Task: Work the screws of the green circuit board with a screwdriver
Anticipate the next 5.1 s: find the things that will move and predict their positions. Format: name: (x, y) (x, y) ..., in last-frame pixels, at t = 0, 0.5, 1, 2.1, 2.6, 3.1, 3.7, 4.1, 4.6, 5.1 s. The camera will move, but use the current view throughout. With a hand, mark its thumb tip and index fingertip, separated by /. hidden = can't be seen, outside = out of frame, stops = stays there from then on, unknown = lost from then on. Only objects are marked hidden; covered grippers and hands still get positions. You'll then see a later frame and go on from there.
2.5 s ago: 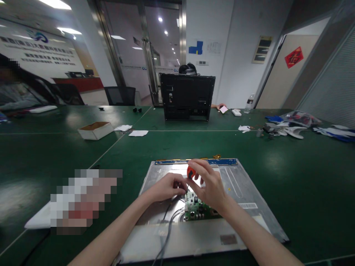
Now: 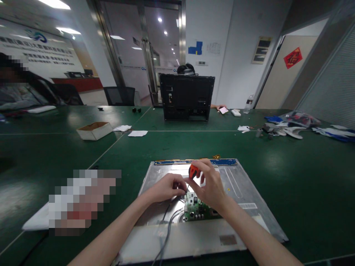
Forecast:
right hand: (189, 178)/(191, 164) (191, 178)/(191, 161) (190, 176)/(188, 160) (189, 179)/(192, 161) (191, 180)/(192, 160) (190, 178)/(190, 160) (189, 178)/(189, 162) (191, 179)/(192, 161) (190, 179)/(191, 158) (192, 178)/(191, 157)

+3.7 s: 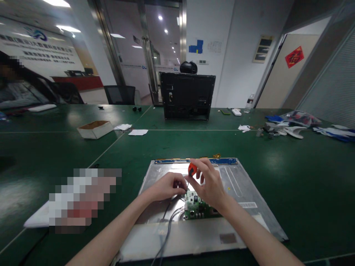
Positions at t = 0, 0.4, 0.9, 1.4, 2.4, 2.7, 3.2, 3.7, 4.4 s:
right hand: (189, 177)/(190, 161) (191, 178)/(192, 159) (191, 177)/(191, 156) (192, 176)/(191, 156) (190, 176)/(191, 155) (189, 177)/(191, 157) (191, 178)/(193, 157) (181, 171)/(187, 168) (178, 174)/(184, 169)

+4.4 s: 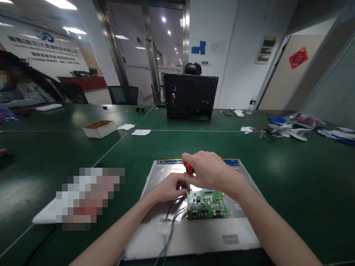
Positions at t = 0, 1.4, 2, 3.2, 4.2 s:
left hand: (187, 192)/(185, 193) (186, 190)/(191, 189) (188, 190)/(189, 190) (189, 189)/(191, 190) (190, 190)/(192, 191)
right hand: (182, 174)/(188, 169) (189, 173)/(192, 168) (187, 170)/(190, 165) (190, 171)/(188, 164) (187, 170)/(191, 163)

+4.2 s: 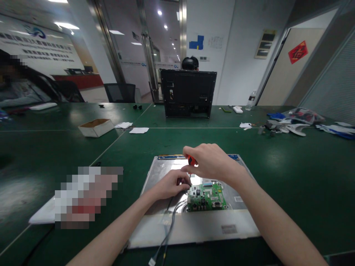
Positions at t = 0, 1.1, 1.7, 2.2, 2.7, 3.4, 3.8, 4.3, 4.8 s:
right hand: (185, 167)/(189, 160) (180, 171)/(182, 165) (184, 164)/(189, 158) stops

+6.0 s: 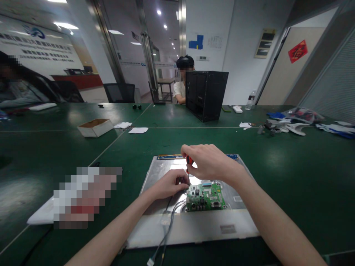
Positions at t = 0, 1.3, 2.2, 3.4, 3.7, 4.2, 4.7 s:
orange-handled screwdriver: (189, 163) (189, 163) (189, 162) (197, 153) (197, 154) (197, 154) (201, 152)
left hand: (188, 188)/(188, 187) (188, 187)/(189, 187) (187, 187)/(190, 188) (184, 177)/(187, 176) (184, 176)/(189, 172) (181, 175)/(182, 178) (178, 181)/(181, 185)
right hand: (190, 165)/(186, 160) (188, 166)/(185, 160) (185, 163)/(187, 158) (190, 155)/(196, 149) (190, 155)/(196, 149) (189, 156)/(196, 150) (194, 155)/(200, 149)

